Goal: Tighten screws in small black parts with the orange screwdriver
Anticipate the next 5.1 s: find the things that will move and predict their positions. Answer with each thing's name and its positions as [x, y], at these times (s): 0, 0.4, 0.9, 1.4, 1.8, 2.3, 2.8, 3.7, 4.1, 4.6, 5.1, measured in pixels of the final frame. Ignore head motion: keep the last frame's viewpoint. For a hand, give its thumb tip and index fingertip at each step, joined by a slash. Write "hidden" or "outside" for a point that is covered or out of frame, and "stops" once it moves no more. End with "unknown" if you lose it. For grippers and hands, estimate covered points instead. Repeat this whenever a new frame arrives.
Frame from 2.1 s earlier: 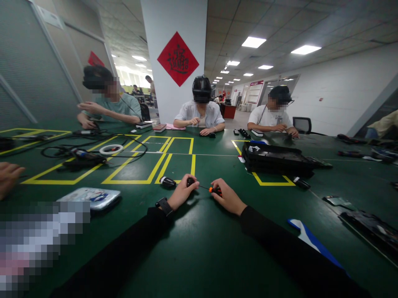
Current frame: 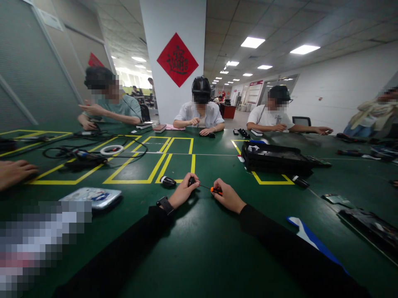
right hand: [214, 193]/[214, 189] [215, 188]/[213, 193] [214, 192]/[213, 188] [215, 189]/[212, 189] [215, 188]/[213, 189] [214, 191]/[213, 187] [215, 190]/[214, 190] [213, 190]/[210, 186] [216, 186]/[219, 181] [214, 192]/[215, 195] [215, 193]/[214, 190]

